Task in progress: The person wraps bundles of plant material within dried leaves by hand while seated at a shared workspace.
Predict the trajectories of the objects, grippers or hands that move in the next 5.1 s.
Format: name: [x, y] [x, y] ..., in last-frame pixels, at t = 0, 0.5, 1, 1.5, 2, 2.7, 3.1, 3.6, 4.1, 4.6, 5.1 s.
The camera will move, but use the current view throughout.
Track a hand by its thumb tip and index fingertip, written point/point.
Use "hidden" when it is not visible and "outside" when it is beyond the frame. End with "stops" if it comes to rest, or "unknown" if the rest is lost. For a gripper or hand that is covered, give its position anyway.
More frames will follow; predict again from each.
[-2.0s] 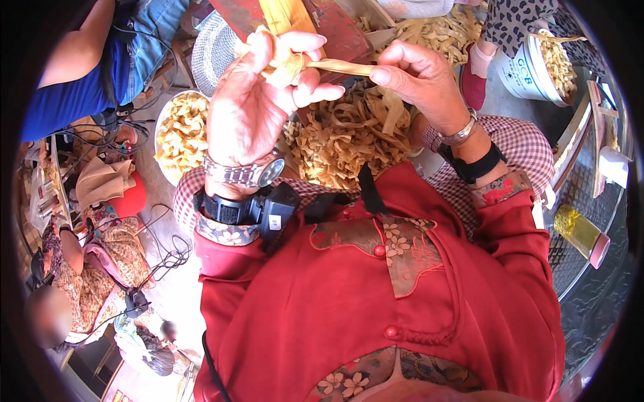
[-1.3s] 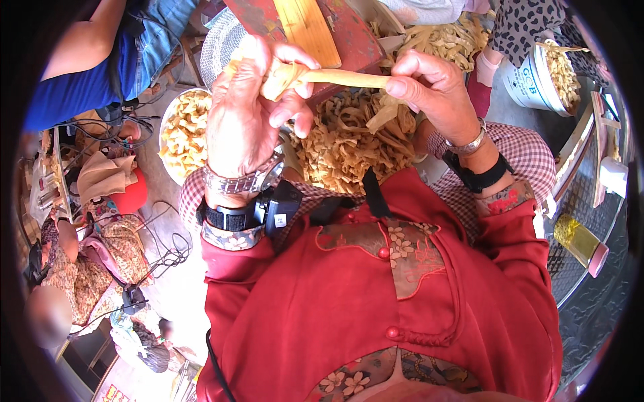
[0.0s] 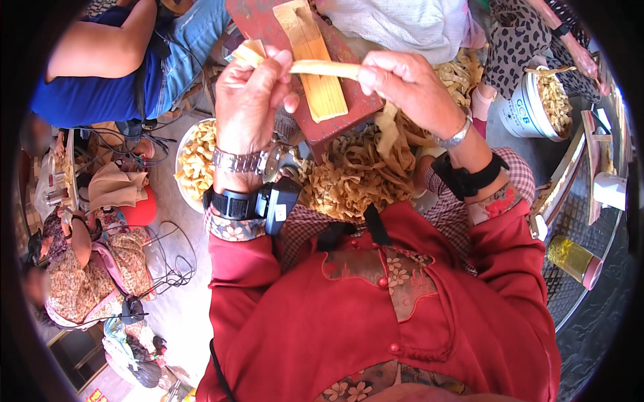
short dried leaf strip: [322, 68] [342, 60] [326, 160] [361, 140] [373, 144] [368, 154] [369, 157] [353, 134] [341, 134] [355, 119] [347, 197]
left hand: [283, 57]/[281, 54] [283, 53]/[281, 59] [359, 180]/[361, 180] [375, 156]/[382, 163] [367, 147]/[370, 143] [357, 147]/[366, 114] [363, 132]/[374, 124] [278, 92]/[334, 94] [302, 120]/[307, 119] [306, 144]/[325, 129] [347, 152]/[370, 151]
right hand: [364, 74]/[371, 90] [360, 65]/[365, 78] [355, 169]/[356, 168] [372, 161]/[370, 161] [378, 126]/[371, 141] [380, 135]/[367, 142] [378, 125]/[363, 127] [384, 134]/[382, 140] [379, 140]/[387, 141] [398, 120]/[400, 120] [379, 174]/[376, 167]

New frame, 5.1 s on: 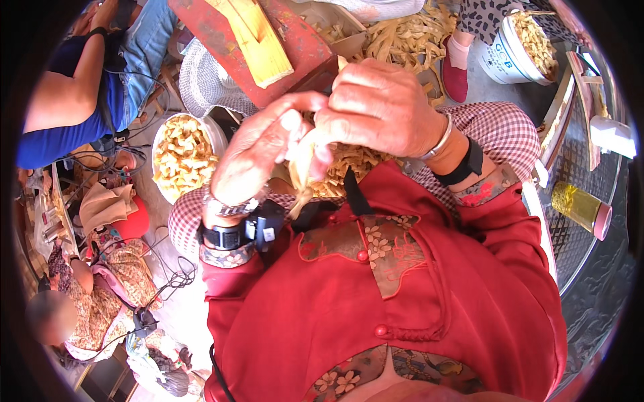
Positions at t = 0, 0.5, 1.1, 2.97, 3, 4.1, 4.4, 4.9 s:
short dried leaf strip: [303, 161] [303, 110] [299, 93] [326, 94] [325, 93] [334, 97] [341, 82] [335, 92]
left hand: [289, 111]/[324, 106] [295, 125]/[317, 97] [293, 101]/[284, 71] [328, 116]/[323, 83] [325, 116]/[323, 82] [329, 110]/[340, 82] [322, 105]/[322, 75] [319, 105]/[310, 70]
right hand: [336, 129]/[329, 122] [326, 100]/[291, 81] [312, 113]/[295, 74] [329, 87]/[331, 78] [330, 86]/[332, 77] [353, 57]/[341, 66] [363, 40]/[352, 56] [331, 76]/[321, 100]

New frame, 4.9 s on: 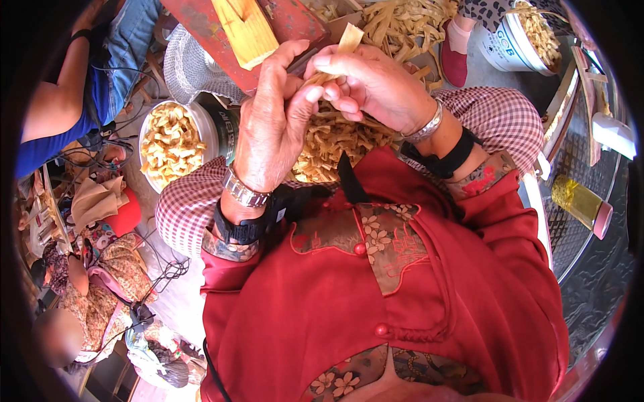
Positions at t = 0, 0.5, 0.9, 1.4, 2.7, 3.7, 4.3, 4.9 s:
short dried leaf strip: [328, 72] [348, 65] [335, 69] [313, 57] [207, 21] [233, 4] [229, 16] [261, 110]
left hand: [311, 87]/[301, 49] [315, 91]/[313, 64] [307, 88]/[309, 64] [290, 76]/[284, 70] [190, 13]/[207, 9] [218, 9]/[216, 8] [218, 17]/[220, 13] [259, 97]/[269, 99]
right hand: [324, 55]/[313, 81] [331, 69]/[324, 73] [344, 46]/[336, 44] [325, 30]/[316, 47] outside outside outside [342, 74]/[341, 75]

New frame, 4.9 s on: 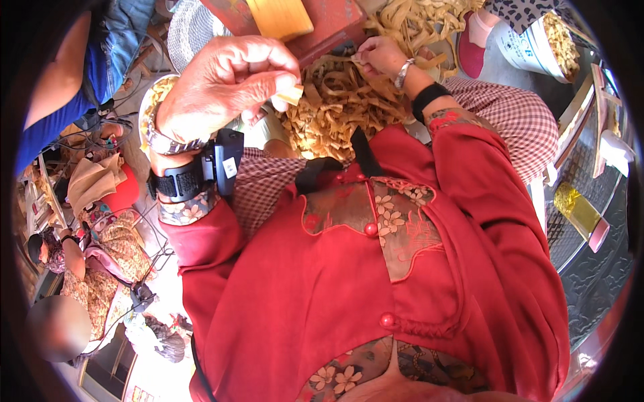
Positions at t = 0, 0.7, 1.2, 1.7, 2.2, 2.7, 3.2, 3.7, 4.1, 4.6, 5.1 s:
long dried leaf strip: hidden hidden hidden [337, 64] [341, 69] [340, 45] [351, 40] [358, 41] [356, 41] [384, 42] [384, 34]
left hand: [288, 81]/[297, 83] [293, 112]/[294, 112] [318, 132]/[320, 127] [344, 104]/[328, 92] [352, 82]/[351, 59] [366, 70]/[365, 39] [360, 53]/[366, 42] [354, 46]/[363, 43] [362, 56]/[368, 37] [357, 62]/[369, 49] [354, 66]/[354, 55]
right hand: [359, 54]/[357, 55] [323, 93]/[306, 90] [321, 96]/[316, 92] [349, 62]/[346, 68] [378, 72]/[373, 47] [372, 82]/[368, 62] [389, 47]/[377, 50] [387, 56]/[388, 45] [391, 59]/[400, 51] [413, 42]/[408, 40] [423, 38]/[411, 39]

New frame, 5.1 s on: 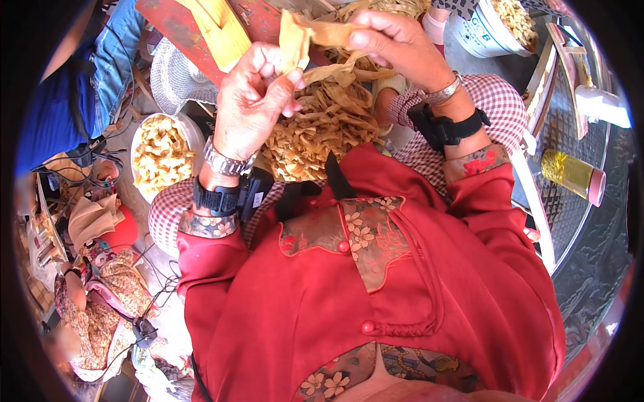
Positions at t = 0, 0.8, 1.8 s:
long dried leaf strip: [317, 42] [356, 56] [373, 54]
left hand: [295, 75]/[294, 66] [297, 122]/[298, 108] [293, 152]/[286, 148]
right hand: [352, 36]/[346, 41] outside/[486, 1] unknown

